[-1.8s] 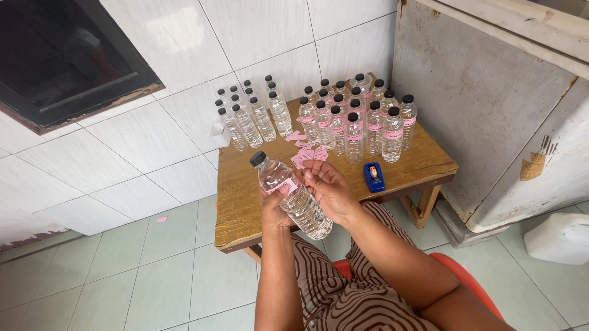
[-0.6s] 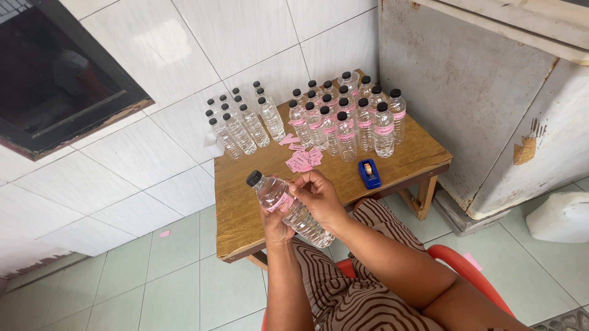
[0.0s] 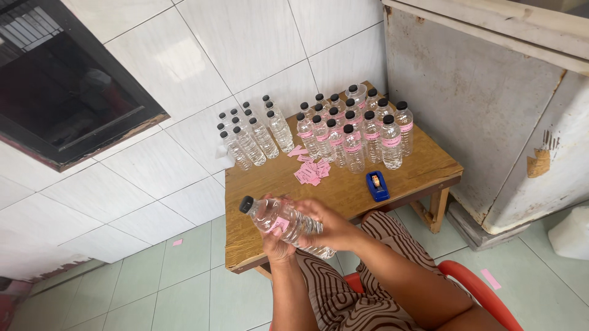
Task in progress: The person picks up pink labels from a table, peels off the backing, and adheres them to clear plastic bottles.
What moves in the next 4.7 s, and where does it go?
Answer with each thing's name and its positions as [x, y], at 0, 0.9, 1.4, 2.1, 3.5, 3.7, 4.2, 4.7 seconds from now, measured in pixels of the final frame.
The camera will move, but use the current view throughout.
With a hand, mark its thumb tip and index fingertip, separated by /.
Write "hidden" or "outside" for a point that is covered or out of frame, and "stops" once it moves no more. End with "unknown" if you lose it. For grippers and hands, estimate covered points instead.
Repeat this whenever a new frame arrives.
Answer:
clear plastic bottle with black cap and pink label: [287, 227] [278, 237] [281, 241] [284, 238] [281, 238] stops
left hand: [280, 228]/[266, 193] [282, 254]/[261, 214] [292, 246]/[268, 214] [293, 244]/[270, 209] [294, 247]/[269, 216] stops
right hand: [293, 244]/[294, 203] [298, 264]/[292, 215] [292, 226]/[290, 215] [297, 218]/[297, 216] [299, 216]/[301, 213] [296, 217]/[299, 211] stops

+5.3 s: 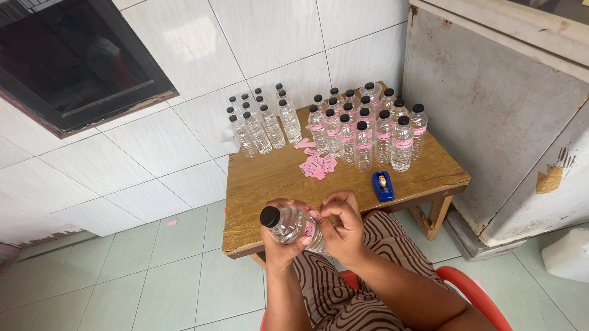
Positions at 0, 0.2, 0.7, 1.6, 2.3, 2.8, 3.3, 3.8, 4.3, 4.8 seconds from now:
left hand: [311, 238]/[289, 205] [312, 236]/[290, 205] [315, 234]/[292, 203] [314, 235]/[291, 202] [315, 242]/[296, 205] [305, 248]/[297, 208] [303, 250]/[299, 209] [307, 249]/[293, 204] [305, 239]/[287, 195] [309, 237]/[294, 200]
right hand: [311, 210]/[322, 216] [313, 208]/[317, 210] [312, 207]/[312, 200] [314, 203]/[315, 204] [317, 207]/[314, 192] [318, 215]/[314, 212] [318, 213]/[319, 214] [319, 209]/[321, 212] [318, 200]/[318, 198] [314, 205]/[317, 199]

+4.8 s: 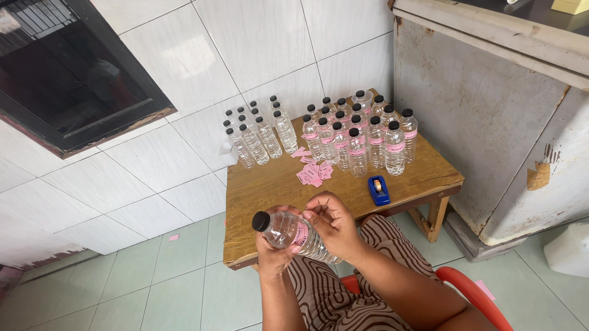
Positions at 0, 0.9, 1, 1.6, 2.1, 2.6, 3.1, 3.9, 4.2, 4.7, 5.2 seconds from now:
clear plastic bottle with black cap and pink label: [295, 236] [294, 240] [294, 239] [296, 239] [297, 240] [298, 240] [298, 240] [301, 242] [299, 243] [303, 239] [308, 221]
left hand: [300, 246]/[285, 210] [301, 247]/[284, 217] [301, 246]/[284, 216] [308, 248]/[286, 216] [309, 251]/[288, 216] [310, 250]/[288, 216] [310, 250]/[288, 217] [303, 253]/[286, 216] [298, 252]/[283, 218] [302, 247]/[292, 210] [280, 211]/[288, 188]
right hand: [305, 214]/[308, 208] [307, 218]/[307, 209] [307, 218]/[306, 208] [310, 215]/[316, 216] [308, 218]/[308, 209] [308, 218]/[309, 213] [308, 218]/[310, 219] [320, 203]/[318, 206] [303, 223]/[302, 209] [307, 211]/[312, 219] [301, 221]/[293, 219]

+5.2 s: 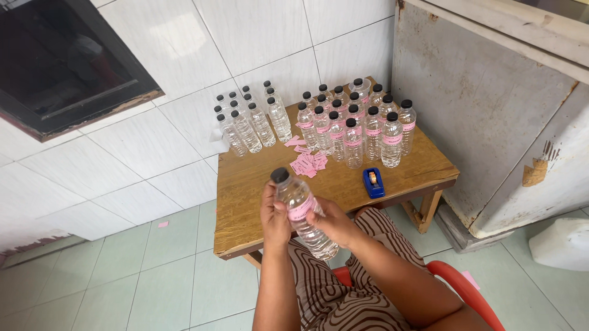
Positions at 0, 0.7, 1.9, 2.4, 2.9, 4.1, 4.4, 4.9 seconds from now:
clear plastic bottle with black cap and pink label: [305, 213] [322, 208] [312, 212] [318, 212] [323, 206] [323, 194] [326, 192] [327, 170]
left hand: [275, 203]/[283, 178] [295, 192]/[296, 172] [288, 200]/[303, 182] [283, 205]/[305, 180] [298, 196]/[313, 178] [335, 221]/[318, 190] [335, 213]/[325, 187] [338, 185]/[320, 163]
right hand: [298, 215]/[288, 212] [330, 177]/[300, 190] [311, 192]/[293, 194] [328, 187]/[302, 195] [344, 181]/[314, 187] [340, 178]/[314, 186] [345, 184]/[321, 185] [335, 173]/[339, 165]

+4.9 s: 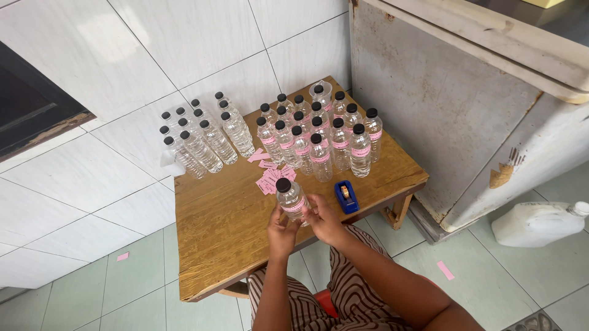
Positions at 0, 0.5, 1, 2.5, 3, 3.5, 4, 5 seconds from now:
clear plastic bottle with black cap and pink label: [294, 202] [298, 182] [300, 174] [299, 172] [297, 177] stops
left hand: [307, 217]/[285, 194] [308, 196]/[292, 175] [310, 190]/[294, 174] [313, 185]/[298, 176] [308, 193]/[292, 180] [295, 220]/[277, 199] [234, 246]/[217, 242] [231, 246]/[218, 244]
right hand: [303, 206]/[306, 193] [300, 204]/[311, 177] [298, 197]/[312, 173] [299, 195]/[310, 177] [297, 199]/[307, 181] [295, 228]/[310, 202] [289, 239]/[294, 219] [272, 190]/[276, 186]

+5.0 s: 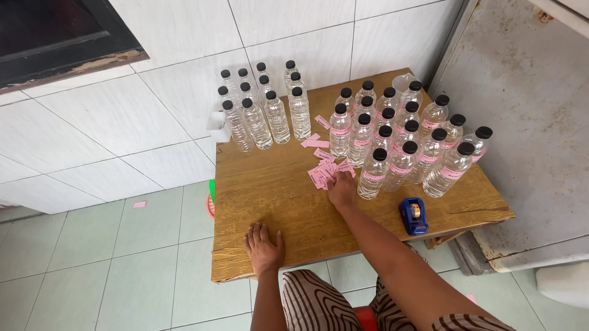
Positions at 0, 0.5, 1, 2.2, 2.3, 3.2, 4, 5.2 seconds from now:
pink paper label: hidden hidden hidden [339, 200] [340, 201] [327, 209] [329, 216] [328, 221]
left hand: [279, 232]/[263, 224] [280, 233]/[264, 225] [281, 233]/[265, 225] [277, 236]/[260, 227] [277, 237]/[261, 230] [289, 231]/[286, 222] [338, 244]/[326, 222] [338, 245]/[325, 226]
right hand: [327, 178]/[333, 175] [331, 180]/[337, 172] [337, 174]/[336, 172] [341, 197]/[338, 193] [339, 197]/[339, 195] [326, 215]/[330, 216] [336, 227]/[333, 219] [337, 232]/[335, 226]

